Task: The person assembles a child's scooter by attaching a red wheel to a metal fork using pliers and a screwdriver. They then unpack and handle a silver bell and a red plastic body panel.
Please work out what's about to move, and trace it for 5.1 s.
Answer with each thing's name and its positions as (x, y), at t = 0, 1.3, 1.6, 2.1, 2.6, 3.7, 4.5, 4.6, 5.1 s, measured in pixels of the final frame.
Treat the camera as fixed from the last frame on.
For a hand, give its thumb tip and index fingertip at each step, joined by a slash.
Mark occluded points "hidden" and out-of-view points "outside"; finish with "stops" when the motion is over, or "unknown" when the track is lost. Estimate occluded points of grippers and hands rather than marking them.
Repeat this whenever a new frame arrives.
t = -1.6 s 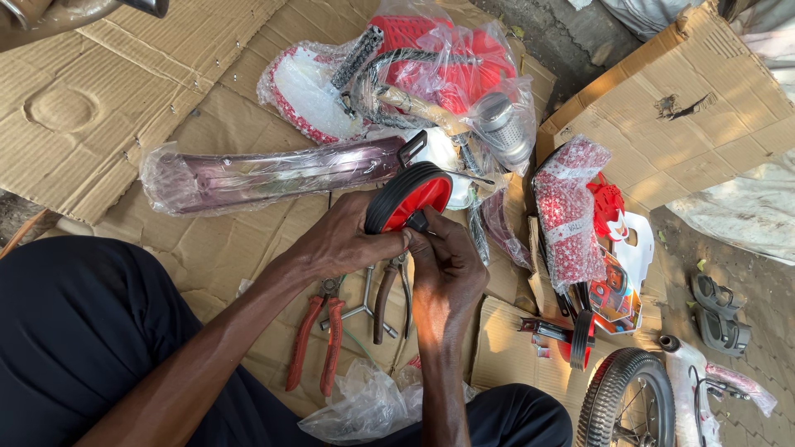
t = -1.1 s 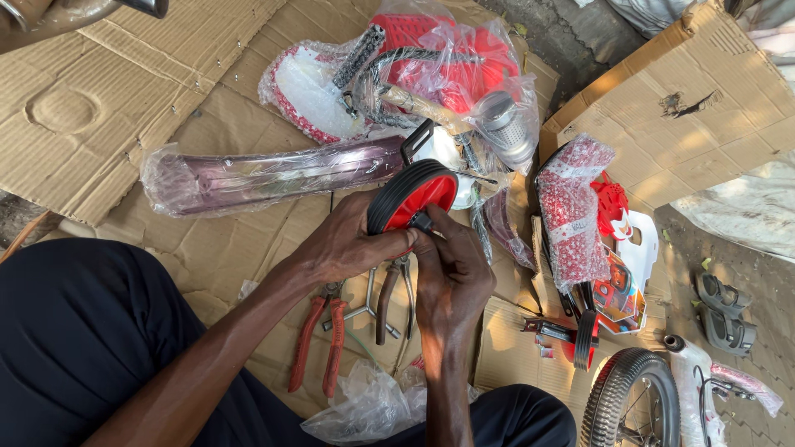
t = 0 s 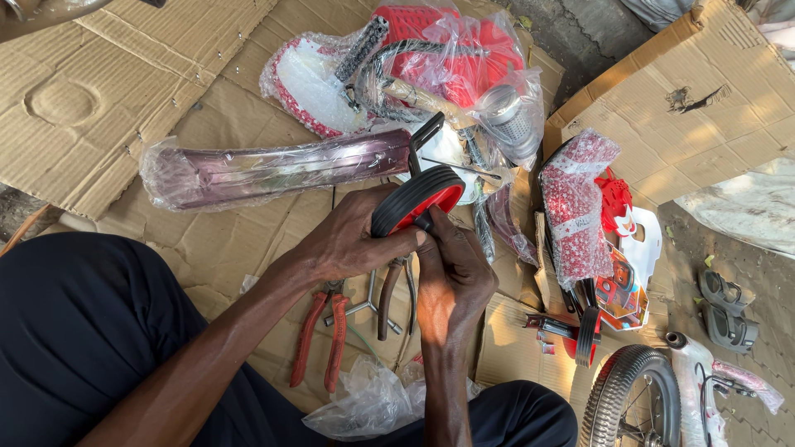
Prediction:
red training wheel with black tire and bracket: (419, 201) (414, 199) (419, 206) (424, 222) (420, 201) (428, 201) (421, 206) (419, 203) (415, 202)
small black hub cap: (422, 222) (418, 219) (425, 232) (427, 243) (430, 233) (441, 231) (428, 228) (426, 224) (421, 221)
left hand: (417, 240)/(418, 219) (412, 235)/(411, 226) (414, 246)/(422, 224) (422, 268)/(436, 227) (410, 240)/(427, 213) (420, 252)/(434, 206) (429, 254)/(434, 217) (428, 250)/(431, 221) (418, 242)/(421, 228)
right hand: (419, 236)/(438, 209) (416, 245)/(430, 213) (423, 252)/(439, 225) (430, 260)/(442, 237) (421, 251)/(445, 225) (433, 246)/(450, 237) (424, 241)/(434, 226) (423, 239)/(431, 227) (421, 246)/(429, 224)

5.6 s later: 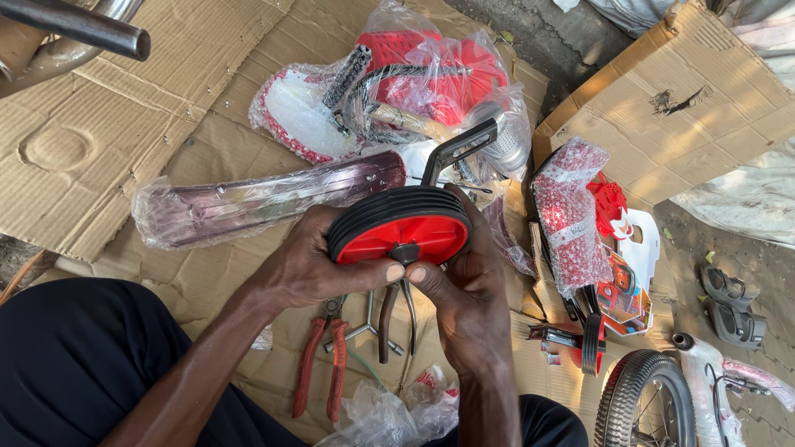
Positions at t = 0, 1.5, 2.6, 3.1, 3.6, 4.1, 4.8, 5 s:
red training wheel with black tire and bracket: (400, 230) (407, 232) (406, 237) (405, 232) (407, 254) (404, 233) (399, 235) (396, 240)
left hand: (395, 273)/(405, 242) (404, 268)/(388, 226) (415, 277)/(395, 213) (398, 247)/(391, 203) (404, 274)/(406, 209) (382, 248)/(384, 202) (406, 278)/(396, 214) (408, 272)/(392, 217)
right hand: (409, 266)/(455, 194) (411, 264)/(453, 203) (410, 260)/(458, 218) (413, 252)/(452, 207) (425, 245)/(436, 194) (396, 266)/(457, 203) (394, 261)/(432, 212) (396, 259)/(430, 212)

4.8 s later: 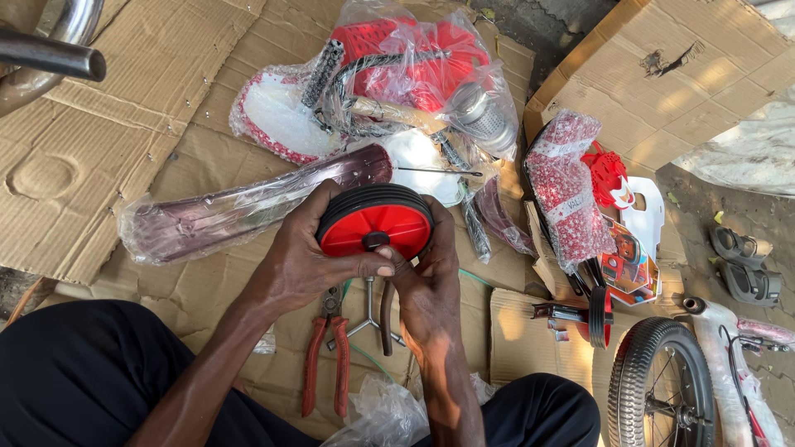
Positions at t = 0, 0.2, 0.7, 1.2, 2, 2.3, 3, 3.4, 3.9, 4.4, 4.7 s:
red training wheel with black tire and bracket: (375, 223) (373, 228) (343, 217) (344, 223) (672, 301) (612, 283) stops
small black hub cap: (375, 241) (375, 238) (341, 209) (341, 221) hidden hidden hidden hidden hidden hidden hidden
maroon fender in plastic wrap: (256, 207) (256, 207) (256, 207) (256, 207) (256, 207) (260, 222) (252, 202) (256, 156) (237, 175) stops
silver water bottle: (482, 117) (482, 117) (482, 117) (482, 117) (482, 117) (482, 117) (482, 117) (539, 115) (409, 242) (363, 288) (361, 288)
clear plastic bottle bag: (491, 120) (491, 120) (491, 120) (491, 120) (491, 120) (491, 120) (491, 120) (531, 104) (408, 226) (376, 255) (371, 249)
left hand: (388, 266)/(374, 204) (390, 259)/(372, 207) (315, 180)/(332, 181) (337, 201)/(336, 186) (343, 223)/(342, 218) (302, 209)/(298, 208) (267, 197)/(281, 209) (281, 173)/(287, 167) (395, 232)/(400, 210) (375, 240)/(372, 250) (379, 247)/(377, 245)
right hand: (378, 250)/(412, 198) (380, 248)/(410, 199) (401, 218)/(402, 196) (362, 286)/(417, 245) (613, 314)/(619, 324) (600, 325)/(615, 331) (477, 118)/(496, 67) (518, 117)/(558, 93) (441, 256)/(405, 255) (382, 267)/(397, 246) (384, 252)/(387, 242)

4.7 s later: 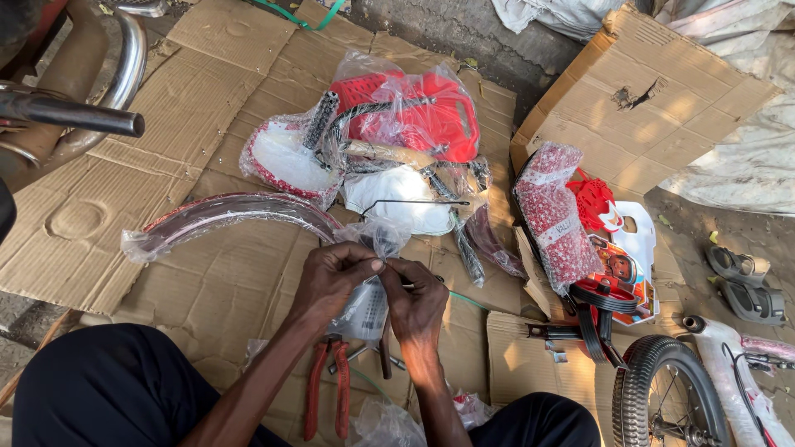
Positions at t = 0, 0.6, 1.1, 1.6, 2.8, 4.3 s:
silver water bottle: (364, 304) (396, 286) (381, 285) (374, 282) (422, 239) (377, 251)
clear plastic bottle bag: (371, 267) (395, 275) (386, 278) (388, 332) (439, 400) (405, 395)
left hand: (379, 266)/(378, 263) (365, 251)/(377, 248) (361, 243)/(371, 233) (386, 264)/(380, 248) (440, 436)/(416, 425) (395, 270)/(368, 213)
right hand: (383, 269)/(386, 260) (434, 273)/(434, 229) (434, 247)/(439, 247) (398, 313)/(397, 296) (492, 244)/(472, 233) (358, 309)/(372, 311)

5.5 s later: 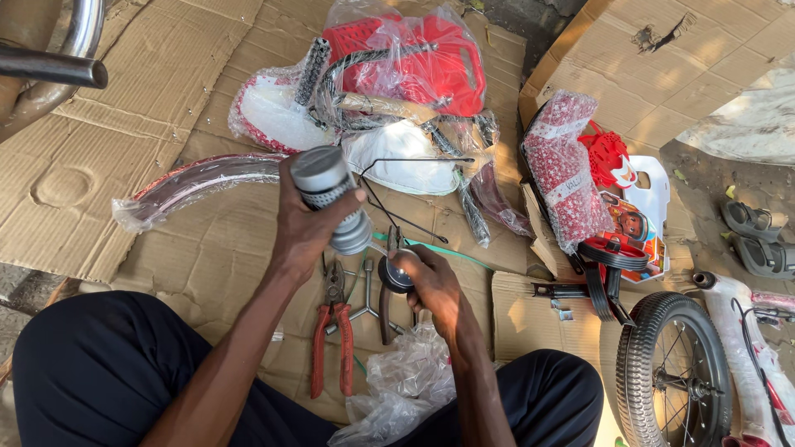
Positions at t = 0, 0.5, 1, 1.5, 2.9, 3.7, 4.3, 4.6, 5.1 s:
silver water bottle: (330, 199) (324, 199) (314, 224) (323, 216) (339, 216) (363, 231) (542, 231) (515, 273) (599, 272)
left hand: (367, 204)/(327, 160) (334, 175)/(304, 166) (299, 186)/(324, 192) (299, 177)/(327, 193) (323, 181)/(312, 178) (359, 205)/(331, 186) (269, 182)/(272, 192) (304, 217)/(302, 210) (329, 247)/(338, 225)
right hand: (396, 259)/(396, 267) (416, 229)/(390, 230) (348, 232)/(347, 219) (335, 246)/(320, 234) (356, 265)/(404, 221) (410, 258)/(392, 266) (539, 274)/(568, 283) (550, 290)/(573, 284) (548, 268)/(599, 248)

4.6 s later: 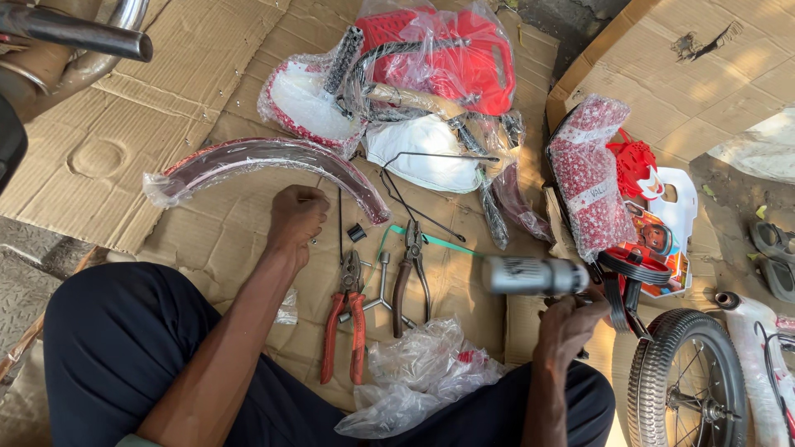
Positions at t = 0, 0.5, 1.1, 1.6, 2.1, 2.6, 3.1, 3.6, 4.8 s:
silver water bottle: (534, 276) (624, 280) (588, 258) stops
small black ring: (355, 232) (359, 231) hidden hidden (442, 289) stops
left hand: (327, 205)/(326, 199) (350, 237)/(359, 216) (357, 215)/(359, 204) (318, 239)/(317, 227) (352, 208)/(354, 207) (383, 203)/(384, 199) (381, 208)/(379, 202) (395, 219)/(391, 210) (332, 191)/(331, 194)
right hand: (569, 297)/(593, 292) (569, 274)/(624, 257) (456, 249)/(430, 246) (430, 277)/(441, 262) (366, 264)/(362, 255) (412, 224)/(412, 213) (400, 219)/(400, 203) (410, 226)/(403, 231) (572, 291)/(578, 288)

